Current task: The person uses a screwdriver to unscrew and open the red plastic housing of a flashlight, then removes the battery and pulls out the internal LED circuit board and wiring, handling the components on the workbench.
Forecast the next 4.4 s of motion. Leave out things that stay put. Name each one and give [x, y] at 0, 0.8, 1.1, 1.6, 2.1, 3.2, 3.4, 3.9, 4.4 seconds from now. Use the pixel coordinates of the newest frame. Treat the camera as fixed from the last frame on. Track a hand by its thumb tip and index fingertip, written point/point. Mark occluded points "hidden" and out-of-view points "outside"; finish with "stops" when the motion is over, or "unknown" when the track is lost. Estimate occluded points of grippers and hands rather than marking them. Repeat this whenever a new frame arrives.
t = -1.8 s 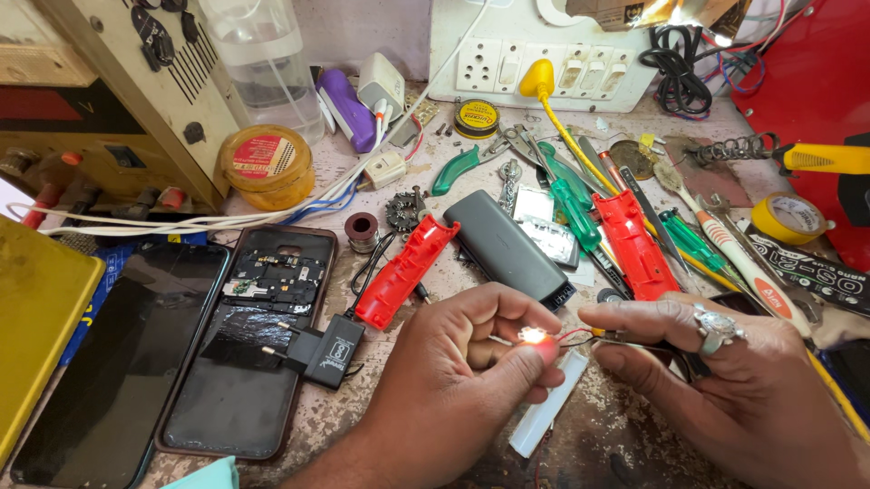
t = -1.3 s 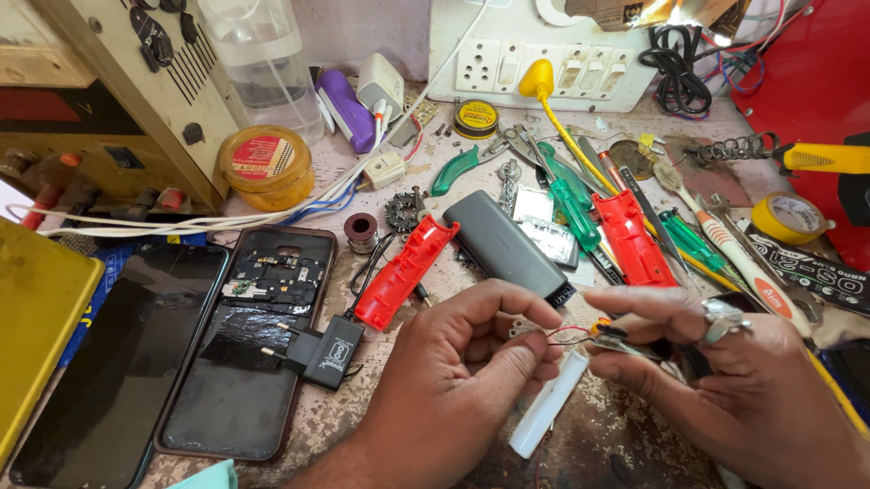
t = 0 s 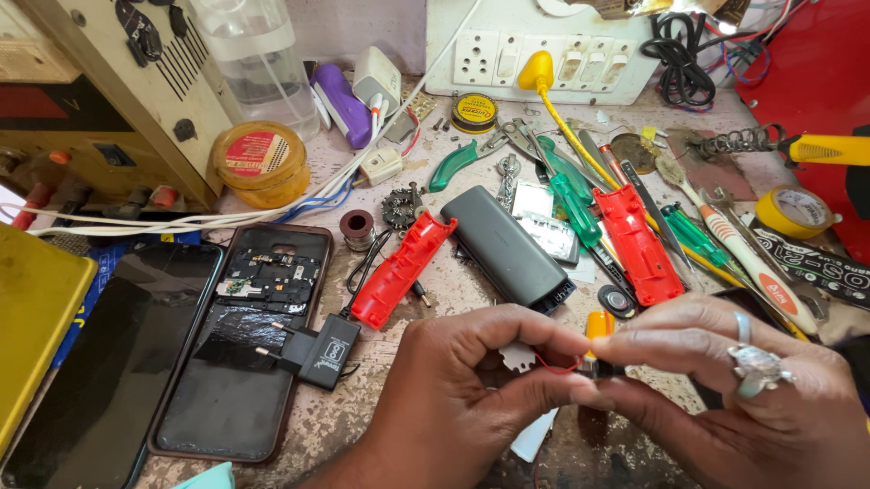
small green circuit board with LED and wires: [587, 364] [591, 371] [582, 370] [597, 370] [601, 381] [589, 358] [590, 356] [598, 340] [597, 334]
orange cylindrical battery: [600, 330] [597, 398] [597, 398] [597, 398] [597, 398] [571, 406] [573, 406] [588, 425] [585, 459]
left hand: [581, 383]/[582, 358] [584, 379]/[586, 362] [586, 382]/[591, 362] [592, 380]/[597, 363] [577, 380]/[583, 359] [580, 358]/[578, 341] [589, 371]/[578, 313] [600, 388]/[621, 331] [606, 382]/[606, 329]
right hand: [596, 392]/[606, 335] [612, 392]/[607, 352] [628, 399]/[607, 359] [625, 390]/[619, 354] [655, 365]/[640, 337] [618, 395]/[605, 339] [619, 391]/[607, 337] [622, 363]/[628, 318] [630, 340]/[635, 321]

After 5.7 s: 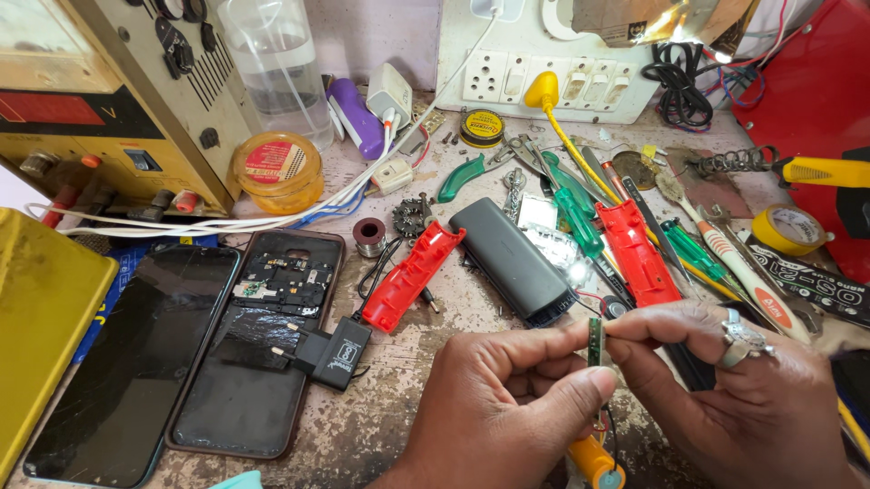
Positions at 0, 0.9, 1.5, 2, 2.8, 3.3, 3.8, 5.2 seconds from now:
small green circuit board with LED and wires: [595, 342] [543, 294] [535, 344] [539, 368] [540, 366] [528, 353] stops
orange cylindrical battery: [595, 462] [582, 409] [611, 404] [605, 407] [611, 413] [600, 408] stops
left hand: [607, 382]/[610, 341] [551, 318]/[541, 286] [562, 348]/[551, 350] [552, 350]/[551, 325] [546, 342]/[546, 314] [555, 360]/[543, 301] [555, 370]/[546, 295] [549, 366]/[543, 290]
right hand: [628, 352]/[631, 330] [612, 437]/[588, 374] [636, 429]/[616, 387] [618, 431]/[603, 384] [612, 432]/[594, 376] [622, 446]/[606, 385] [614, 433]/[648, 404] [621, 441]/[620, 388]

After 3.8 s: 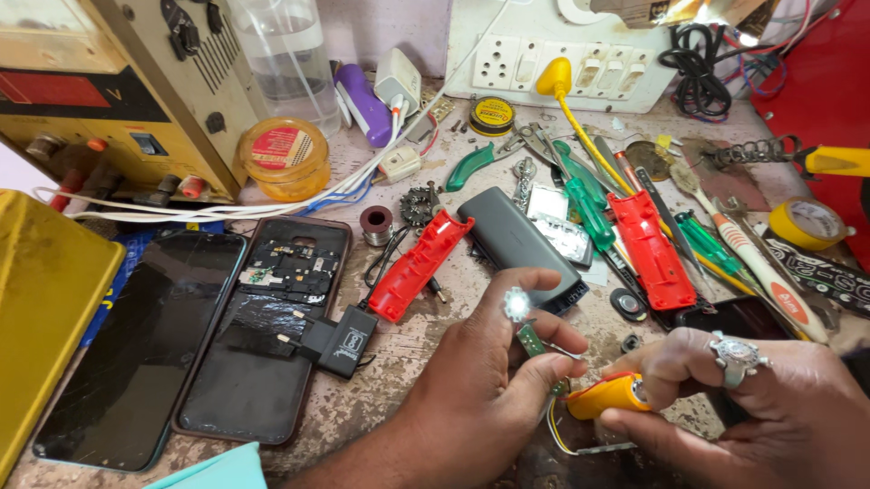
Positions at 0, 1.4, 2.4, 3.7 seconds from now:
right hand: [621, 427]/[656, 399] [627, 435]/[628, 383] [622, 429]/[673, 377] [615, 425]/[642, 367]

